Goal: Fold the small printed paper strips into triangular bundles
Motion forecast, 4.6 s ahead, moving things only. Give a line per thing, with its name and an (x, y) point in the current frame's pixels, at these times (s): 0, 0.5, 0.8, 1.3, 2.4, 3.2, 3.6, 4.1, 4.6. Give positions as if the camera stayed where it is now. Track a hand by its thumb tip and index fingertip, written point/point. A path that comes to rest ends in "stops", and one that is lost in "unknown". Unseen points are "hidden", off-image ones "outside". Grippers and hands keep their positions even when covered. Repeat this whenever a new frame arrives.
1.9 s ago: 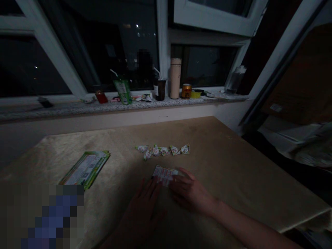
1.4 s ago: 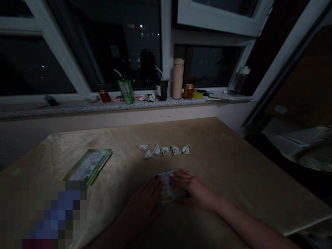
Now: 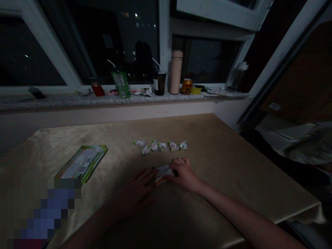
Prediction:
left hand: (154, 200)/(162, 183) (154, 202)/(158, 177) (157, 201)/(161, 175) (159, 203)/(163, 176) (161, 203)/(164, 174) (161, 204)/(163, 175) (162, 205)/(164, 174) (157, 197)/(160, 171) (154, 195)/(159, 173)
right hand: (163, 178)/(171, 175) (163, 168)/(171, 173) (162, 168)/(171, 172) (166, 166)/(169, 169) (165, 167)/(169, 168) (165, 167)/(172, 169) (164, 175)/(160, 167) (169, 195)/(158, 175) (168, 196)/(158, 176)

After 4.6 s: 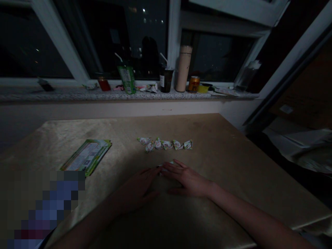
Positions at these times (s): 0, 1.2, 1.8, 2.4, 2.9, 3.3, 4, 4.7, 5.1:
left hand: (156, 192)/(162, 170) (153, 188)/(162, 175) (155, 176)/(158, 176) (154, 178)/(159, 176) (155, 189)/(161, 176) (153, 189)/(162, 175) (156, 195)/(164, 178) (156, 200)/(165, 177) (158, 202)/(166, 176)

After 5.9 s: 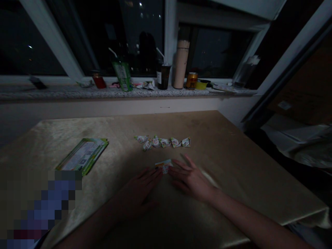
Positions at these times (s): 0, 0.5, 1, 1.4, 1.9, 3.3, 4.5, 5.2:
left hand: (158, 203)/(164, 175) (156, 200)/(164, 176) (157, 198)/(164, 176) (158, 198)/(165, 175) (154, 196)/(162, 177) (157, 206)/(165, 176) (161, 201)/(164, 176) (155, 184)/(159, 169)
right hand: (174, 182)/(167, 174) (174, 181)/(168, 173) (175, 178)/(170, 174) (172, 185)/(165, 176) (169, 188)/(163, 177) (166, 183)/(162, 175) (166, 184)/(163, 176) (164, 173)/(160, 160)

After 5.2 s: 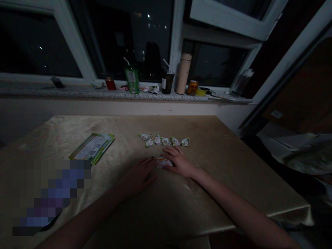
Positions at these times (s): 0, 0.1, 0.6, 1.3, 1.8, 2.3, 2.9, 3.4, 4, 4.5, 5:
small printed paper sheet: (164, 163) (163, 162) (161, 158) (157, 152) (157, 159) (159, 162) (159, 165) (161, 163) stops
left hand: (155, 176)/(159, 164) (154, 171)/(156, 159) (155, 174)/(159, 162) (153, 169)/(158, 163) (153, 166)/(156, 157) (153, 167)/(158, 161) (154, 171)/(159, 162) (156, 192)/(165, 169) (156, 197)/(165, 170) (156, 192)/(164, 169) (157, 193)/(164, 170)
right hand: (164, 168)/(161, 156) (163, 168)/(160, 156) (163, 165)/(160, 162) (161, 166)/(158, 164) (162, 167)/(158, 163) (164, 173)/(159, 173) (166, 177)/(161, 176) (168, 172)/(167, 172) (164, 163)/(171, 164) stops

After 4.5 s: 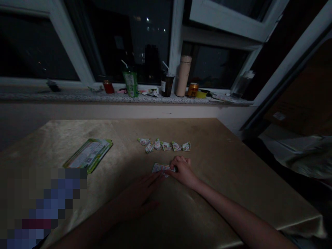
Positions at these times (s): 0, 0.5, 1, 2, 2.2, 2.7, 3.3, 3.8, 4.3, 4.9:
right hand: (165, 170)/(172, 171) (164, 171)/(172, 171) (164, 170)/(172, 171) (164, 171)/(172, 171) (164, 170)/(172, 171) (165, 170)/(172, 170) (165, 169)/(172, 170) (170, 169)/(169, 168) (172, 193)/(164, 179) (170, 190)/(165, 178)

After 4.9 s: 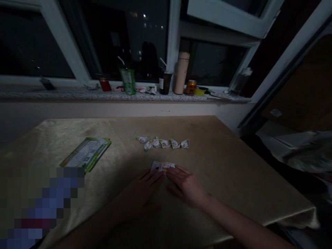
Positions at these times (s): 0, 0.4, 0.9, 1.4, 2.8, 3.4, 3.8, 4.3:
left hand: (159, 207)/(166, 177) (159, 206)/(166, 177) (158, 206)/(166, 177) (158, 207)/(165, 177) (157, 194)/(165, 177) (156, 188)/(165, 176) (155, 186)/(162, 177) (162, 181)/(163, 177)
right hand: (169, 187)/(164, 175) (171, 184)/(165, 172) (172, 180)/(170, 172) (172, 179)/(172, 170) (171, 184)/(165, 176) (168, 171)/(162, 171) (166, 178)/(160, 173) (164, 176)/(162, 174)

